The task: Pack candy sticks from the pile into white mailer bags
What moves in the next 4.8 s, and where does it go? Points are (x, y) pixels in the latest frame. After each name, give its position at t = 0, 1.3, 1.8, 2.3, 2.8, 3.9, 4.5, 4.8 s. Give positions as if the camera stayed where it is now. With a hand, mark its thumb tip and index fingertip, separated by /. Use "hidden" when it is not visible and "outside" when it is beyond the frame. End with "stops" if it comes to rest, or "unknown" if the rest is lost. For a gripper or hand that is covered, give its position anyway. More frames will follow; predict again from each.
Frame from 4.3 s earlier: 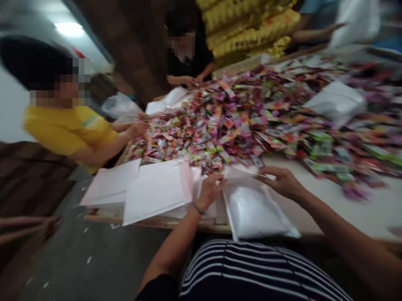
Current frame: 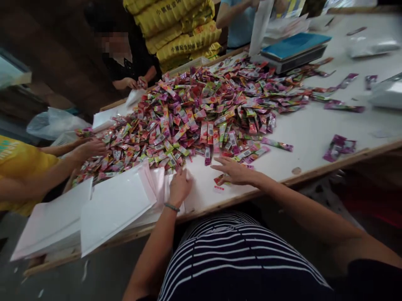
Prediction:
bunch of candy sticks: (221, 179) (209, 181) (207, 185) (206, 190) (212, 189) (209, 187) (215, 184) (216, 186)
left hand: (190, 179)/(187, 169) (201, 187)/(202, 186) (201, 193)/(199, 184) (200, 194)/(203, 183) (205, 198)/(208, 187) (208, 199)/(203, 180) (215, 195)/(210, 175) (215, 199)/(212, 176)
right hand: (221, 181)/(212, 169) (219, 175)/(213, 165) (228, 171)/(225, 172) (207, 180)/(202, 180) (203, 159)/(203, 159) (208, 181)/(203, 178) (242, 147)/(242, 149) (237, 146)/(236, 146)

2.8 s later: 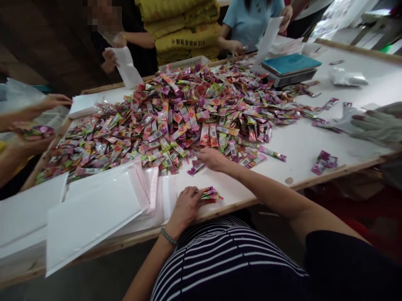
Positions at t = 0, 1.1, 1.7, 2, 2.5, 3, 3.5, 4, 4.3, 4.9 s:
bunch of candy sticks: (209, 195) (206, 192) (212, 190) (213, 191) (205, 193) (198, 195) (193, 198) (191, 192) (196, 181) (206, 178)
white padded mailer bag: (95, 216) (95, 216) (95, 216) (95, 216) (95, 216) (95, 216) (95, 216) (93, 220) (106, 220) (169, 178)
left hand: (201, 203)/(205, 192) (204, 205)/(201, 185) (211, 201)/(207, 180) (211, 206)/(209, 181) (203, 205)/(199, 178) (195, 207)/(194, 179) (161, 191)/(156, 182) (127, 207)/(130, 200) (150, 206)/(158, 195) (197, 185)/(197, 169)
right hand: (201, 162)/(200, 162) (205, 186)/(200, 182) (241, 154)/(240, 155) (236, 152)/(235, 152) (205, 197)/(199, 178) (204, 204)/(195, 182) (202, 197)/(190, 190) (203, 194)/(190, 186) (201, 192)/(189, 179) (216, 180)/(205, 173)

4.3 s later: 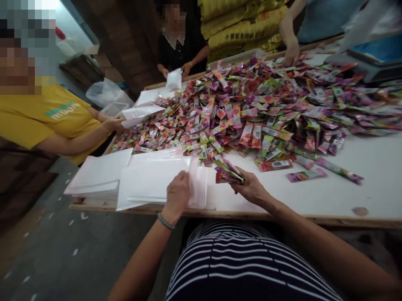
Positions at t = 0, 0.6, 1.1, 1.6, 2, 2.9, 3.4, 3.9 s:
bunch of candy sticks: (229, 172) (238, 173) (237, 178) (239, 172) (239, 175) (235, 176) (239, 172) (249, 152)
white padded mailer bag: (154, 181) (207, 163) (211, 151) (208, 154) (208, 164) (206, 162) (203, 163) (211, 152)
left hand: (183, 183)/(191, 177) (228, 178)/(231, 162) (226, 179)/(234, 161) (225, 178)/(234, 159) (225, 180)/(234, 160) (225, 188)/(232, 167) (232, 184)/(234, 158) (242, 173)/(255, 146)
right hand: (233, 184)/(222, 169) (250, 178)/(238, 168) (245, 181)/(233, 169) (243, 178)/(233, 164) (242, 180)/(233, 175) (235, 182)/(229, 180) (237, 183)/(232, 164) (261, 146)/(242, 147)

